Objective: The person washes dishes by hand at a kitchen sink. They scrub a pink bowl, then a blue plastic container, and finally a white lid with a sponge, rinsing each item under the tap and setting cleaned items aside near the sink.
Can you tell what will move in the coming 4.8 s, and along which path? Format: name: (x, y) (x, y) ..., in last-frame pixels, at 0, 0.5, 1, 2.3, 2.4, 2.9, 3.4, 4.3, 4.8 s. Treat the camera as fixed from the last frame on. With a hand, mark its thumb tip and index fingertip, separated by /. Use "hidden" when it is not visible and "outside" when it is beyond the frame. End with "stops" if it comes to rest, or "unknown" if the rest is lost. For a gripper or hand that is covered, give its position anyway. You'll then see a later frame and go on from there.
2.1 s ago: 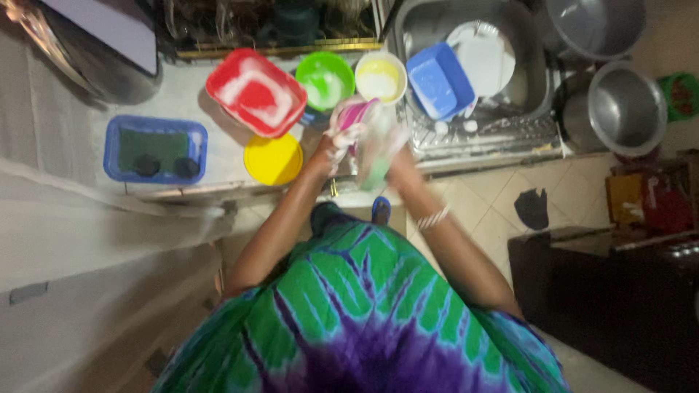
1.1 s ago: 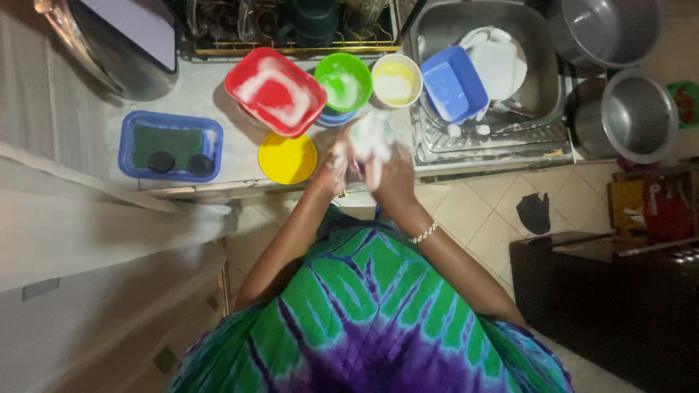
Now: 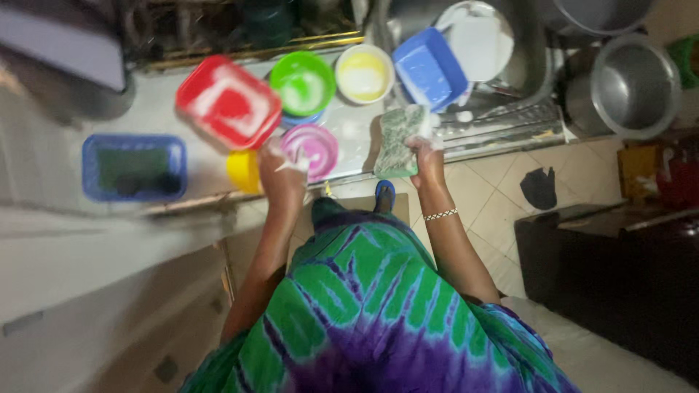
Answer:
pink plastic bowl: (310, 152) (271, 166) stops
green scouring sponge: (399, 142) (450, 110) (421, 117) (449, 111) (447, 110) (487, 100) (444, 126) (434, 135) (436, 119)
light blue rectangular plastic container: (430, 70) (430, 70) (430, 70) (461, 59) (468, 65) (426, 97) (431, 115) (434, 113) (437, 114)
left hand: (303, 149)/(282, 141) (344, 156)/(339, 153) (384, 146)/(382, 152) (441, 99)/(428, 56) (458, 110)/(445, 67) (394, 106)/(380, 87) (393, 119)/(394, 102) (398, 112)/(399, 91) (399, 114)/(404, 96)
right hand: (410, 144)/(411, 132) (463, 108)/(462, 100) (426, 108)/(433, 101) (469, 97)/(452, 91) (462, 90)/(445, 83) (512, 97)/(496, 93) (416, 131)/(434, 116) (412, 145)/(417, 131) (416, 138)/(420, 136)

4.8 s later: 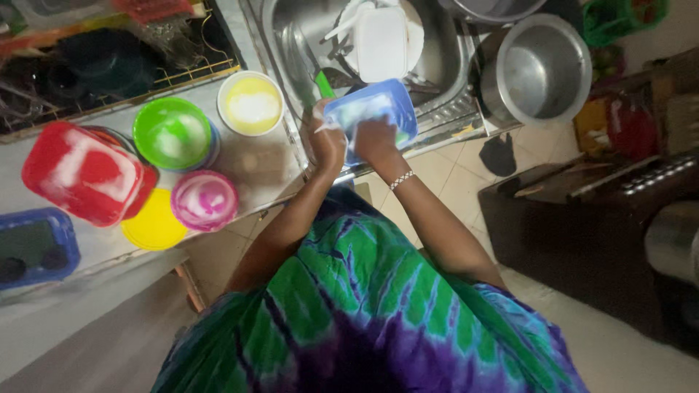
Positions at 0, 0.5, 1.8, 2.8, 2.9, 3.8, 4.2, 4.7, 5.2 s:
green scouring sponge: (375, 118) (367, 121) (347, 141) (368, 118) (385, 113) (392, 88) (403, 79) (407, 106) (408, 80)
light blue rectangular plastic container: (369, 118) (373, 119) (368, 123) (386, 79) (393, 78) (397, 39) (404, 31) (384, 31) (392, 24)
left hand: (331, 122)/(332, 103) (336, 118)/(333, 100) (320, 108)/(328, 99) (332, 80)/(369, 95) (341, 87)/(378, 99) (340, 59)/(363, 47) (395, 66)/(375, 51) (364, 75)/(379, 55) (368, 84)/(368, 50)
right hand: (358, 142)/(362, 138) (358, 136)/(359, 134) (331, 129)/(332, 129) (365, 136)/(364, 116) (366, 129)/(370, 115) (352, 118)/(375, 107) (375, 116)/(391, 89) (377, 118)/(385, 96) (382, 104)/(383, 89)

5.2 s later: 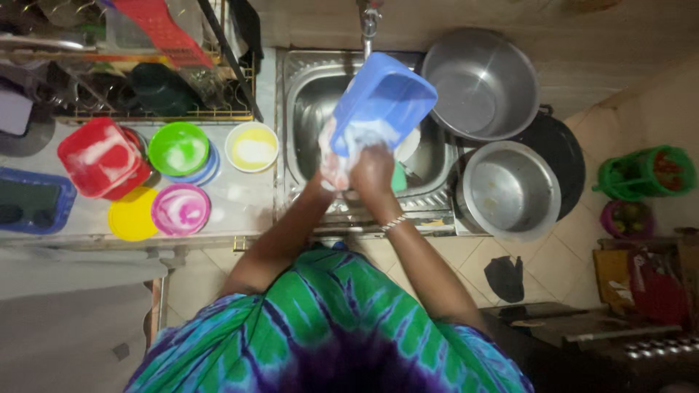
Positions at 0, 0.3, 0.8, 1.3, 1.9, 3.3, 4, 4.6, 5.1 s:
green scouring sponge: (376, 145) (352, 134) (343, 129) (339, 147) (395, 147) (332, 140) (364, 142) (333, 138) (384, 177)
light blue rectangular plastic container: (382, 106) (382, 102) (384, 98) (392, 107) (378, 122) (375, 124) (375, 106) (376, 118) (368, 143)
left hand: (345, 141)/(355, 117) (341, 138)/(349, 105) (333, 126)/(346, 104) (343, 128)/(354, 108) (340, 112)/(328, 88) (330, 129)/(338, 114) (336, 122)/(337, 103) (345, 136)/(344, 117) (343, 124)/(330, 108)
right hand: (350, 157)/(354, 146) (327, 152)/(330, 132) (320, 133)/(332, 130) (337, 131)/(347, 114) (375, 161)/(382, 153) (324, 147)/(330, 137) (337, 166)/(345, 160) (320, 138)/(330, 132) (356, 176)/(362, 171)

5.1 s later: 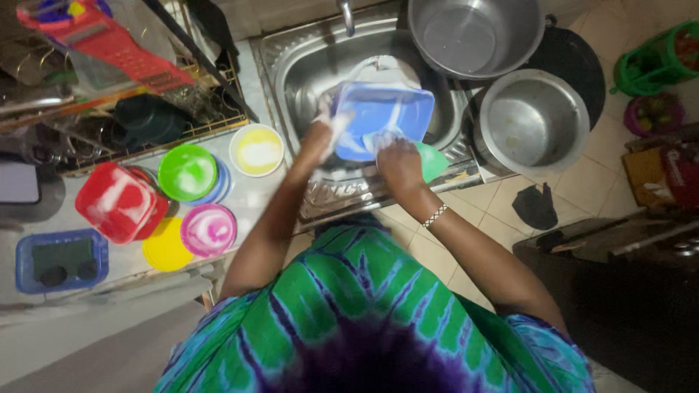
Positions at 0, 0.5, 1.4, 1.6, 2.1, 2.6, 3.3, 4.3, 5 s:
green scouring sponge: (408, 151) (406, 161) (386, 160) (370, 171) (386, 162) (372, 169) (385, 178) (379, 178) (364, 167)
light blue rectangular plastic container: (382, 120) (377, 126) (388, 145) (380, 148) (364, 167) (363, 156) (378, 163) (375, 161) (379, 157)
left hand: (352, 110)/(332, 95) (343, 108)/(337, 86) (360, 132)/(340, 121) (354, 142)/(339, 126) (333, 174)/(335, 177) (333, 166)/(319, 148) (341, 160)/(338, 148) (330, 152)/(336, 148) (341, 163)/(335, 145)
right hand: (379, 158)/(384, 151) (375, 175)/(366, 156) (384, 166)/(386, 167) (365, 164)/(366, 158) (393, 133)/(386, 142) (362, 174)/(381, 164) (371, 175)/(385, 176) (367, 181)/(373, 180) (362, 175)/(362, 158)

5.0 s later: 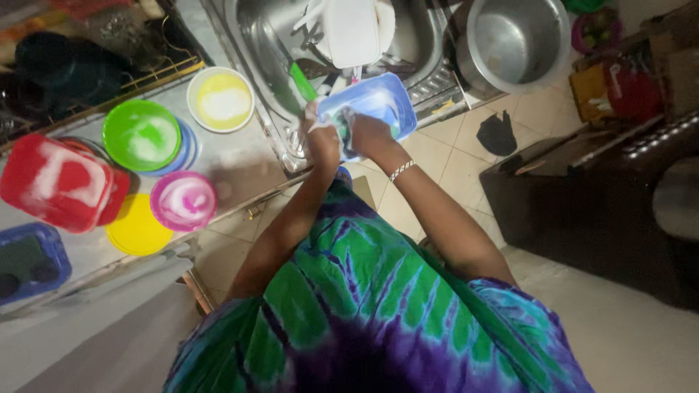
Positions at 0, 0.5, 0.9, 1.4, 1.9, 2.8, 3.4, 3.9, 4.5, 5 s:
green scouring sponge: (354, 127) (374, 110) (396, 133) (376, 150) (352, 152) (384, 119) (365, 137) (365, 144) (354, 140) (364, 131)
light blue rectangular plastic container: (367, 114) (368, 119) (370, 125) (368, 131) (373, 126) (355, 119) (366, 125) (364, 124) (364, 118) (361, 119)
left hand: (326, 124)/(317, 104) (325, 119)/(319, 109) (319, 114)/(322, 108) (329, 114)/(321, 106) (330, 109)/(329, 97) (315, 112)/(310, 96) (321, 112)/(324, 98) (317, 104)/(321, 101) (318, 106)/(319, 98) (306, 108)/(314, 99)
right hand: (353, 136)/(350, 117) (372, 121)/(376, 111) (373, 141)/(378, 131) (373, 145)/(376, 144) (340, 138)/(346, 142) (402, 99)/(393, 100) (352, 158)/(360, 151) (359, 144)/(371, 143) (349, 147)/(354, 140) (352, 134)/(359, 124)

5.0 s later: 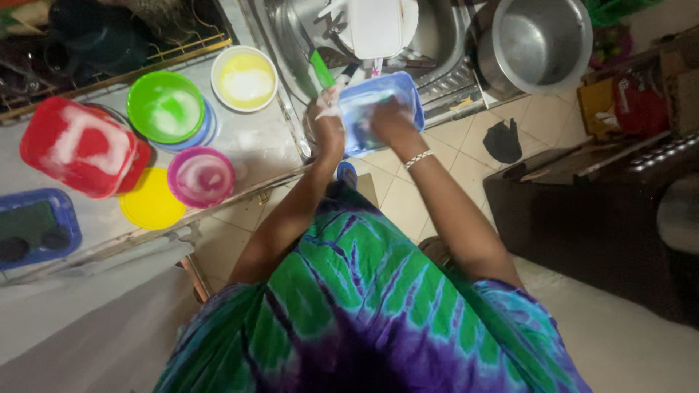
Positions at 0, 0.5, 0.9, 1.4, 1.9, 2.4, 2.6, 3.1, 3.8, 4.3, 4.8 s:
green scouring sponge: (378, 126) (391, 111) (353, 135) (360, 114) (399, 88) (399, 112) (429, 84) (381, 81) (363, 90) (386, 98) (422, 107)
light blue rectangular plastic container: (377, 114) (375, 116) (381, 114) (396, 60) (442, 30) (426, 43) (427, 26) (421, 16) (400, 13) (423, 13) (421, 46)
left hand: (323, 97)/(331, 89) (326, 94)/(332, 86) (327, 93)/(335, 84) (331, 84)/(359, 85) (390, 65)/(411, 43) (377, 83)/(397, 57) (380, 71)/(394, 42) (354, 55)/(376, 19) (353, 74)/(335, 26) (379, 45)/(387, 17) (383, 40)/(376, 32)
right hand: (367, 127)/(374, 119) (379, 115)/(387, 114) (341, 114)/(339, 112) (361, 142)/(353, 111) (382, 119)/(395, 80) (390, 125)/(397, 89) (387, 116)/(394, 83) (372, 84)/(381, 63) (368, 80)/(364, 54) (408, 48)/(394, 33) (398, 102)/(392, 73)

